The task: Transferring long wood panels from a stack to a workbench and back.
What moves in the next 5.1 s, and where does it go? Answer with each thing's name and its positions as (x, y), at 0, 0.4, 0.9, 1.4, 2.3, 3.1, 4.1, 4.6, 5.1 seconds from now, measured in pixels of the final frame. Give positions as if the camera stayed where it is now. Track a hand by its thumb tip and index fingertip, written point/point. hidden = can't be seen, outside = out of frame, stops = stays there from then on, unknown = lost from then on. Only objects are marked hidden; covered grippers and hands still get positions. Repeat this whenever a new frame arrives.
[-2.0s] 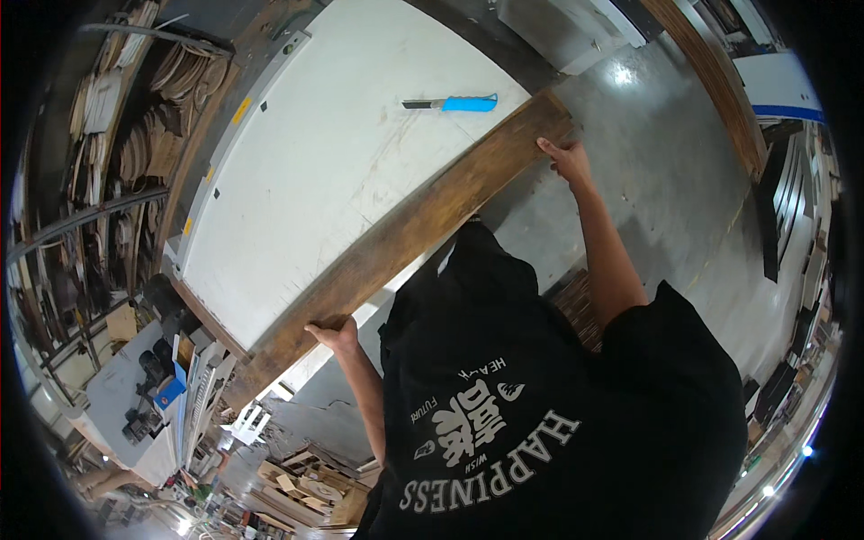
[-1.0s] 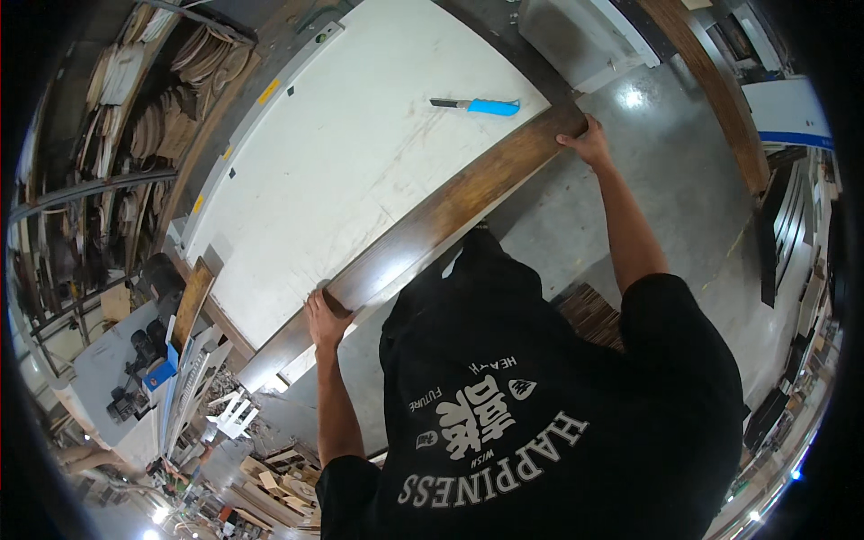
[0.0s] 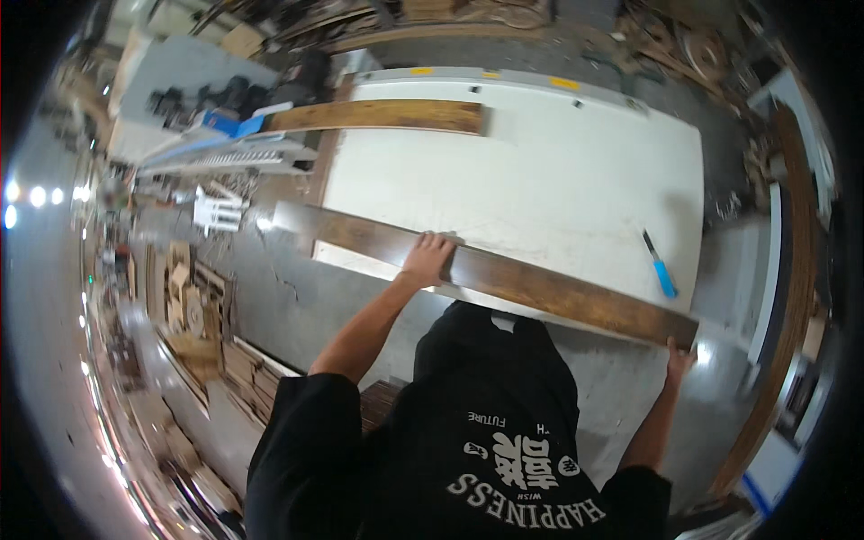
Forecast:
long brown wood panel: (493, 274) (472, 266) (435, 256) (422, 251) (483, 272) (483, 272) (483, 272) (483, 272) hidden
long brown wood panel: (317, 116) (317, 116) (317, 116) (317, 116) (441, 132) (529, 287) (499, 284) (485, 283) (481, 268)
left hand: (442, 281)/(452, 243) (453, 277)/(457, 242) (410, 263)/(416, 219) (414, 207)/(411, 187) (381, 128)/(401, 128) (421, 202)/(429, 210) (420, 261)/(428, 260) (441, 259)/(443, 279) (445, 279)/(442, 224)
right hand: (672, 337)/(696, 338) (569, 309)/(593, 267) (542, 311)/(544, 258) (534, 312)/(547, 260) (566, 336)/(583, 329) (659, 365)/(669, 384) (686, 351)/(696, 356) (698, 338)/(707, 344) (685, 310)/(702, 313)

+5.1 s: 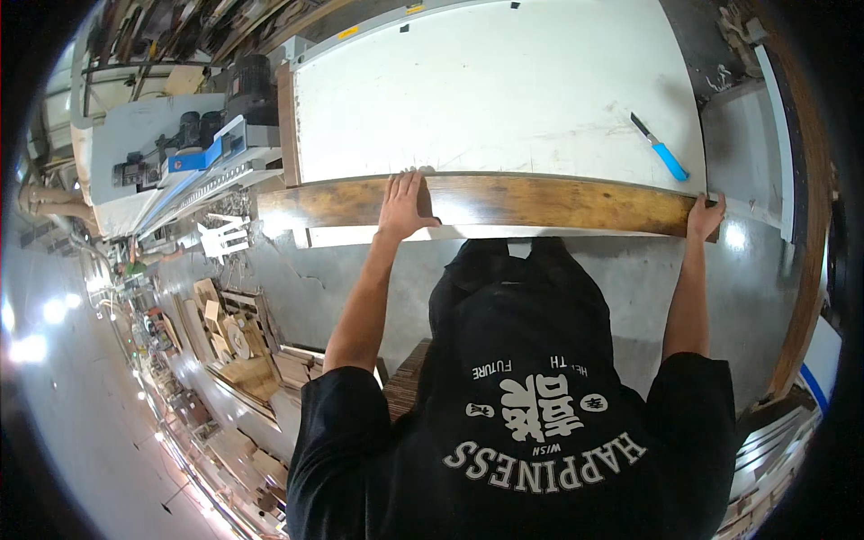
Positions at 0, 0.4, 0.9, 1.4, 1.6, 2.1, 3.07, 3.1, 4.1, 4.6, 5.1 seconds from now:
long brown wood panel: (479, 200) (490, 212) (508, 204) (483, 205) (478, 185) (478, 185) (478, 185) (478, 185) (444, 213) (403, 210) (386, 210)
blue utility knife: (660, 148) (660, 148) (660, 148) (656, 144) (653, 141) (396, 274) (261, 269) (260, 263) (266, 199) (254, 203) (255, 202)
left hand: (438, 223)/(416, 170) (433, 230)/(423, 183) (430, 227)/(424, 182) (455, 226)/(439, 181) (473, 236)/(461, 199) (415, 276)/(399, 245) (269, 266)/(274, 268) (267, 259)/(271, 261) (272, 205)/(279, 199) (263, 210)/(270, 203) (263, 206)/(271, 203)
right hand: (703, 192)/(721, 192) (696, 198)/(715, 197) (692, 193)/(713, 189) (656, 159)/(666, 144) (648, 151)/(655, 137) (406, 278)/(405, 264) (337, 203)/(341, 185) (337, 202)/(342, 185) (292, 232)/(310, 241) (280, 224)/(297, 229) (281, 223)/(301, 228)

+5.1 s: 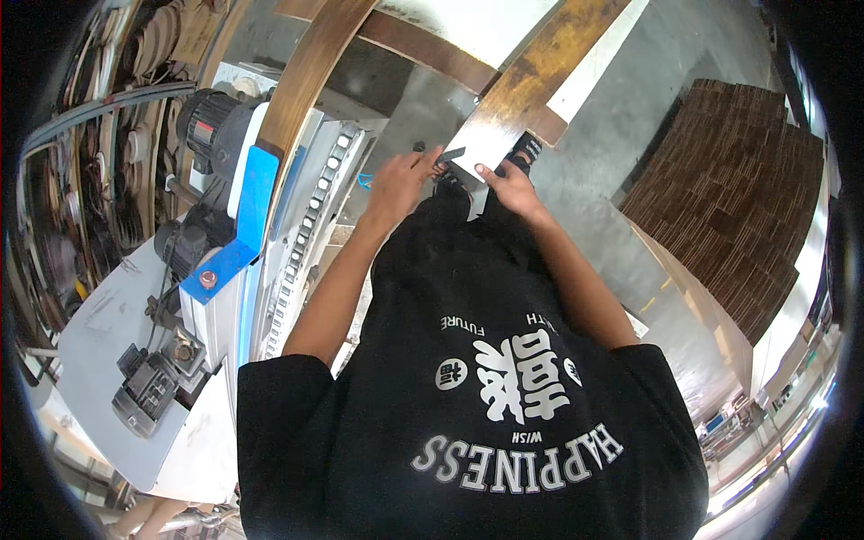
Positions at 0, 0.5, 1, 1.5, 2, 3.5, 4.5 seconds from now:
blue utility knife: (414, 169) (417, 160) (430, 135) (459, 90) (502, 34) outside hidden
left hand: (426, 173)/(439, 149) (427, 166)/(444, 143) (438, 143)/(459, 124) (466, 96)/(489, 83) (508, 46)/(528, 34) outside unknown
right hand: (477, 166)/(490, 164) (482, 167)/(494, 165) (554, 184)/(557, 189) (582, 200)/(583, 203) (616, 213)/(614, 219) (695, 146)/(688, 149) (730, 65)/(724, 67)

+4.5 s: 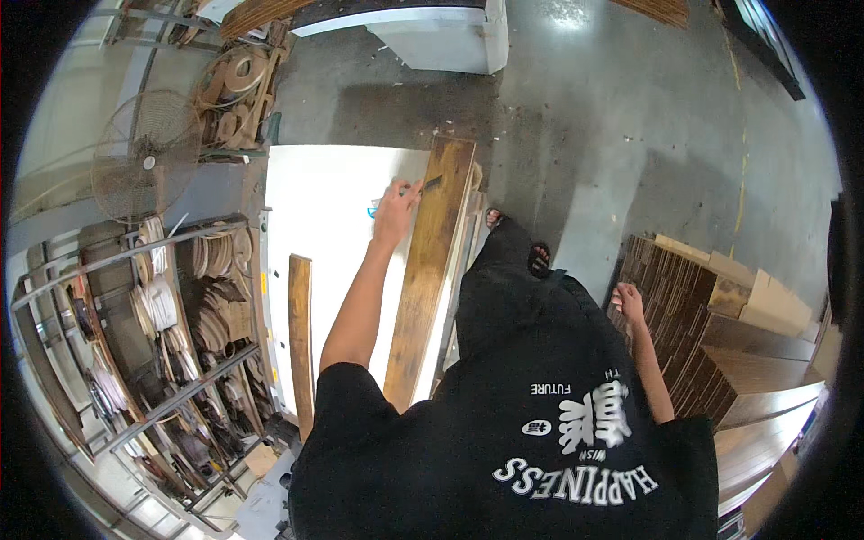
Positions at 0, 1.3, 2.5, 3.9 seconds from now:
long brown wood panel: (421, 290) (421, 290) (427, 310) (432, 321)
blue utility knife: (406, 196) (389, 217) stops
left hand: (417, 199)/(422, 183) (418, 285)/(388, 291) (421, 384)/(419, 365) (420, 365)/(439, 363)
right hand: (619, 284)/(615, 285) (455, 141)/(442, 125) (411, 98)/(418, 89) (458, 120)/(457, 97)

